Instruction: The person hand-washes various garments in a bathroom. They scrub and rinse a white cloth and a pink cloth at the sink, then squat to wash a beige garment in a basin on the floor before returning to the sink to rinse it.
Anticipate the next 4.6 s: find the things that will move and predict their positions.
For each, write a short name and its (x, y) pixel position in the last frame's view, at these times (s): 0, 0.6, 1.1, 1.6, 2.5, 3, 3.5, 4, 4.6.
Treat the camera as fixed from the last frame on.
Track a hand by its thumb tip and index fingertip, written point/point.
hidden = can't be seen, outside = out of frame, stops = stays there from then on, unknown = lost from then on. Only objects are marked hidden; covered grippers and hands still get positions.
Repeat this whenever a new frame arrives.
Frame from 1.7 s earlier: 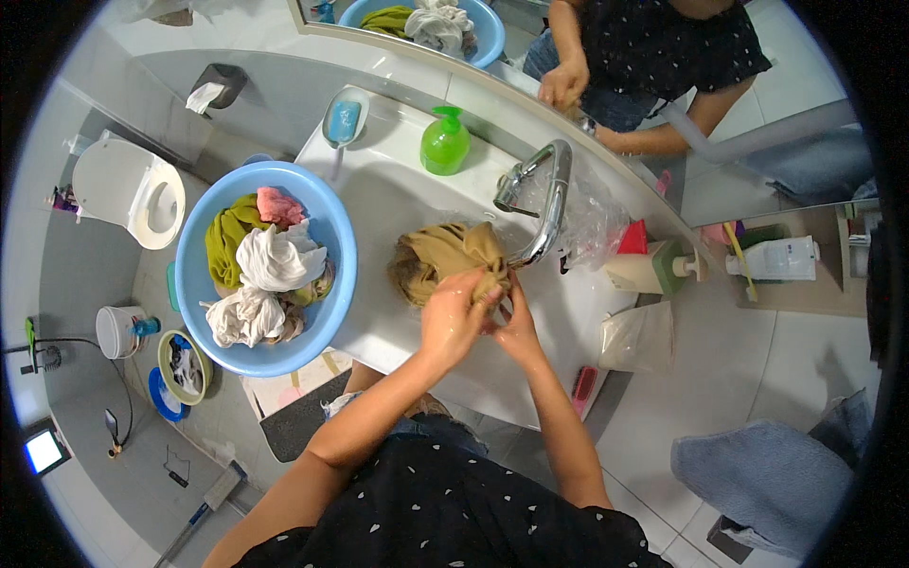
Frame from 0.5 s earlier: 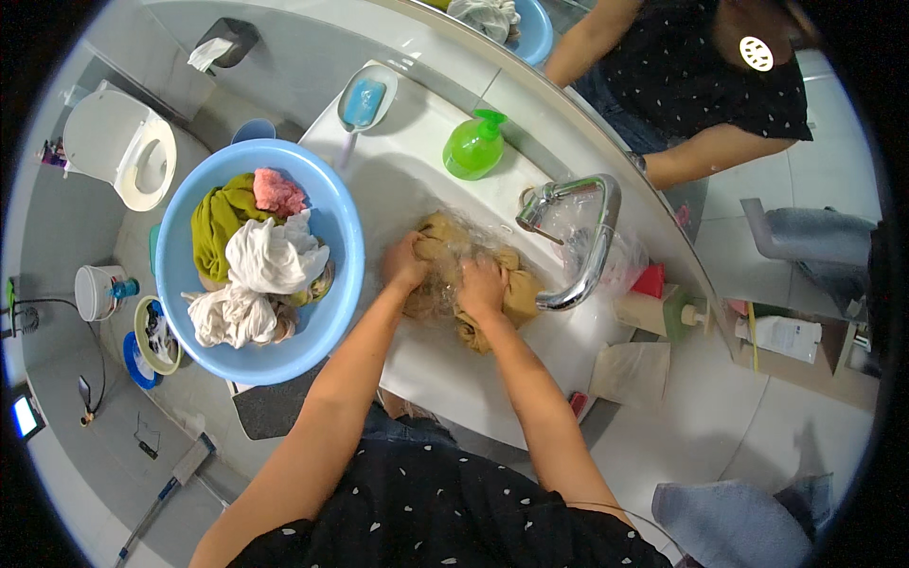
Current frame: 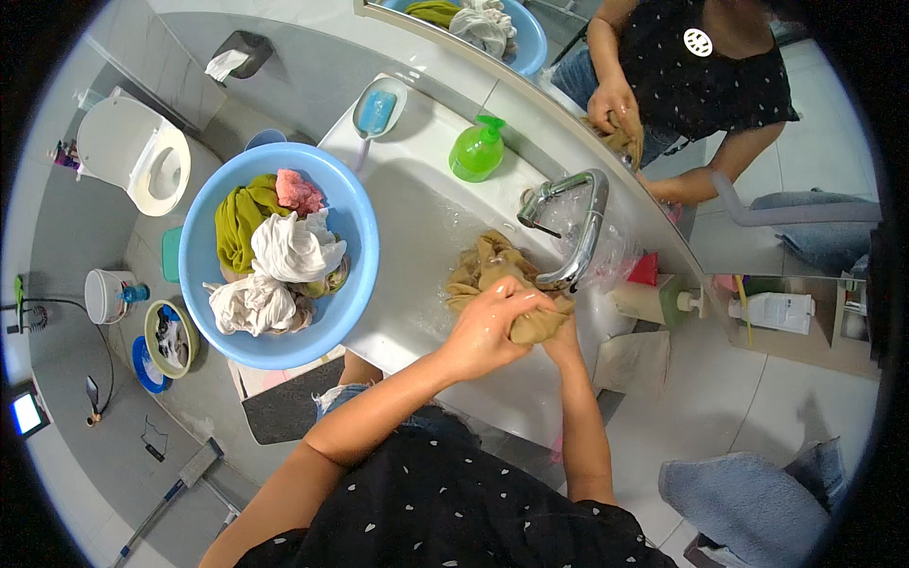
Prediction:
tan garment: (500, 284) (481, 291) (488, 287) (558, 344) (484, 310) (479, 304) (503, 331) (491, 328) (510, 341)
left hand: (519, 335)/(549, 301) (460, 307)/(464, 268) (446, 279)/(435, 255) (500, 287)/(502, 299) (443, 278)/(423, 270) (437, 275)/(427, 265) (472, 272)/(471, 263) (470, 260)/(471, 258) (472, 263)/(477, 262)
right hand: (524, 319)/(539, 287) (470, 310)/(469, 273) (523, 291)/(519, 271) (629, 375)/(620, 338) (464, 292)/(484, 254) (480, 270)/(483, 251) (541, 354)/(551, 327) (532, 350)/(545, 324) (542, 387)/(557, 366)

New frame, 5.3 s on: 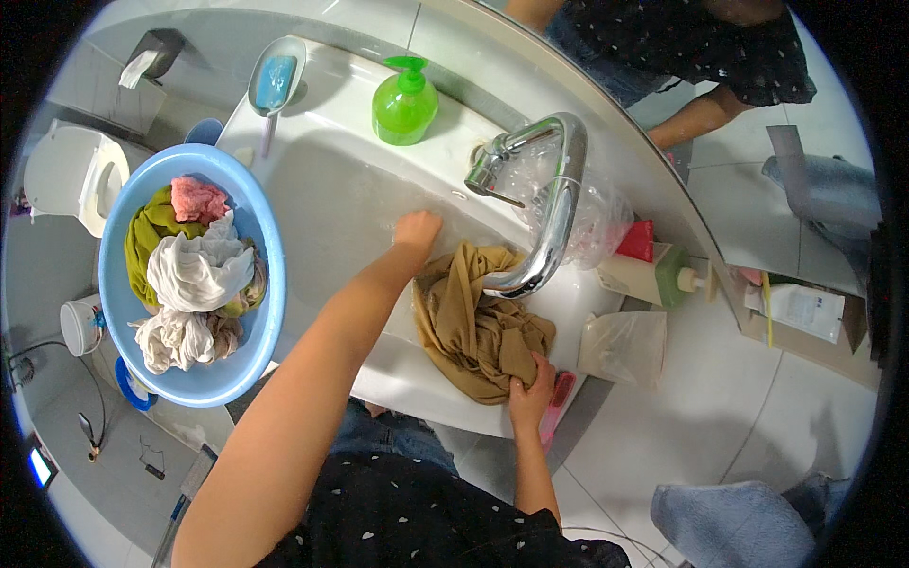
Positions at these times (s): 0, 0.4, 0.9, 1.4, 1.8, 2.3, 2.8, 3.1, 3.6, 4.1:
left hand: (425, 230)/(428, 230) (451, 273)/(446, 258) (436, 296)/(438, 281) (426, 289)/(419, 265) (431, 289)/(424, 272) stops
right hand: (515, 378)/(532, 353) (479, 333)/(486, 305) (441, 239)/(437, 237) (430, 234)/(428, 234) (440, 233)/(435, 231) (439, 236)/(433, 232) (438, 236)/(435, 238) (437, 241)/(434, 242) stops

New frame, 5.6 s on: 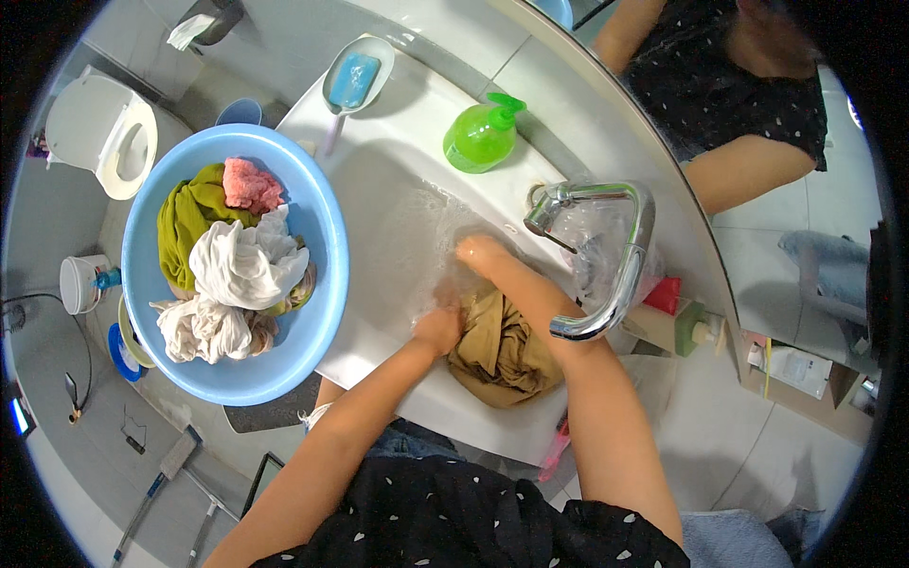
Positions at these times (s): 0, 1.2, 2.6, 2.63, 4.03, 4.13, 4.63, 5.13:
left hand: (458, 321)/(457, 292) (450, 318)/(448, 288) (445, 310)/(452, 299) (444, 310)/(450, 299) (465, 266)/(472, 272) (470, 267)/(474, 269) (484, 309)/(474, 288) (479, 329)/(474, 309)
right hand: (475, 258)/(472, 264) (455, 265)/(453, 267) (456, 287)/(454, 288) (458, 289)/(455, 290) (464, 258)/(463, 257) (474, 268)/(472, 266) stops

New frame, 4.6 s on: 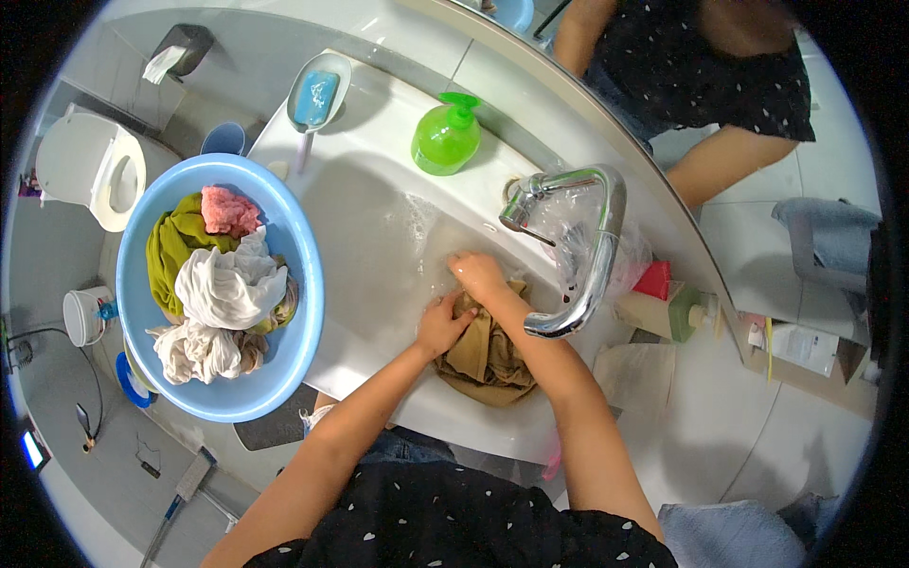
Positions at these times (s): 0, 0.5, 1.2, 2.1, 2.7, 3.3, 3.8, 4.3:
round metal drain stopper: hidden hidden hidden (492, 266) (475, 262) (470, 298) (449, 303) (462, 302)
left hand: (471, 310)/(460, 289) (468, 330)/(462, 310) (454, 334)/(445, 309) (464, 356)/(479, 333) (465, 353)/(476, 330) (464, 352)/(467, 336) stops
right hand: (461, 269)/(457, 268) (460, 268)/(458, 264) (460, 267)/(459, 266) (496, 258)/(489, 257) (478, 262)/(470, 249) (480, 295)/(464, 278) (444, 313)/(447, 279) (454, 306)/(451, 285)

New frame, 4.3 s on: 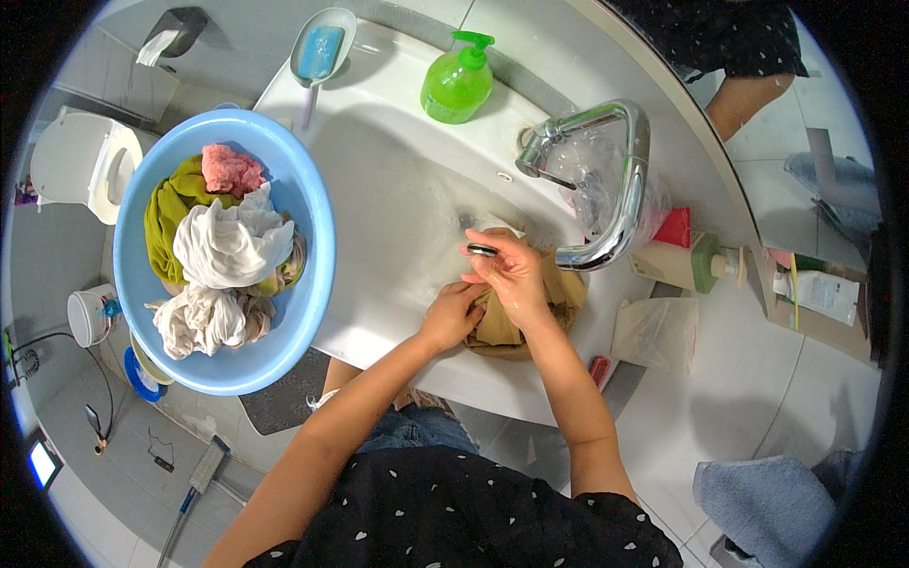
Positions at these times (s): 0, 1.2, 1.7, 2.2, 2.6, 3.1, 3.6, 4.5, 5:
round metal drain stopper: (481, 251) (485, 242) (485, 246) (493, 240) (493, 238) (503, 202) (484, 203) stops
right hand: (474, 256)/(470, 234) (474, 255)/(481, 214) (471, 263)/(482, 227) (486, 247)/(494, 227) (491, 243)/(492, 228) (502, 208)/(503, 194) (485, 206)/(493, 198) (480, 213)/(486, 208) (481, 208)/(488, 204)

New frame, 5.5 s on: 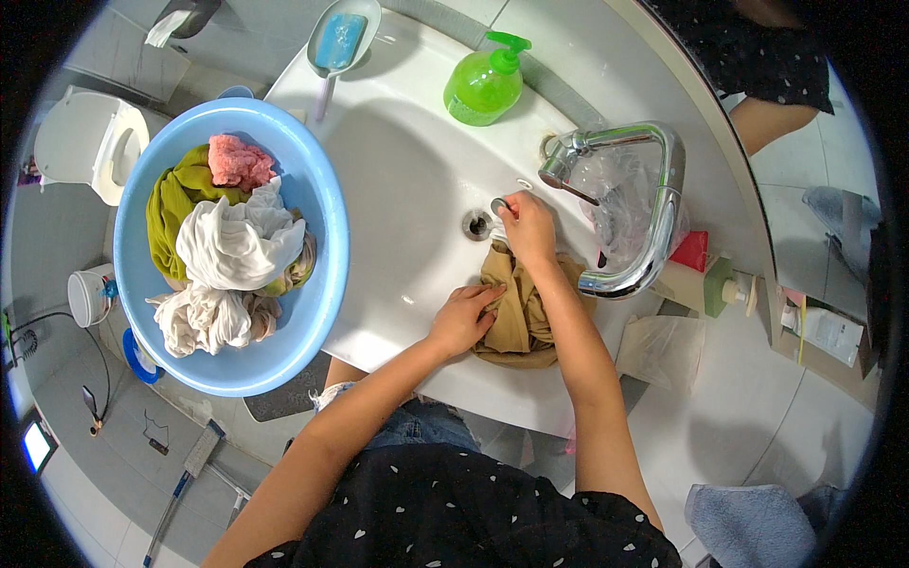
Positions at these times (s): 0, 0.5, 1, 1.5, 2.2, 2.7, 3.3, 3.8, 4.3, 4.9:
tan garment: (525, 310) (525, 310) (526, 311) (526, 310) (526, 310) (526, 310) (528, 306) (528, 305) (518, 298) (492, 282)
round metal drain stopper: (501, 207) (501, 208) (489, 216) (479, 223) (477, 223) (475, 225) (476, 225) (477, 226) (473, 223) hidden
chrome swivel faucet: (669, 193) (669, 193) (669, 193) (669, 193) (669, 193) (669, 193) (669, 193) (669, 193) (639, 179) (600, 166)
left hand: (489, 315)/(502, 286) (489, 315)/(502, 285) (489, 315)/(501, 286) (489, 314)/(501, 285) (488, 314)/(501, 285) (488, 315)/(500, 286) (488, 313)/(496, 285) (486, 317)/(496, 289) (480, 299)/(483, 272) (416, 265)/(416, 245)
right hand: (503, 208)/(510, 204) (503, 208)/(509, 204) (489, 218)/(495, 213) (480, 227)/(487, 224) (480, 230)/(488, 226) (481, 219)/(492, 220) (479, 219)/(493, 221) (480, 219)/(493, 223) (553, 214)/(575, 194) (548, 287)/(581, 268)

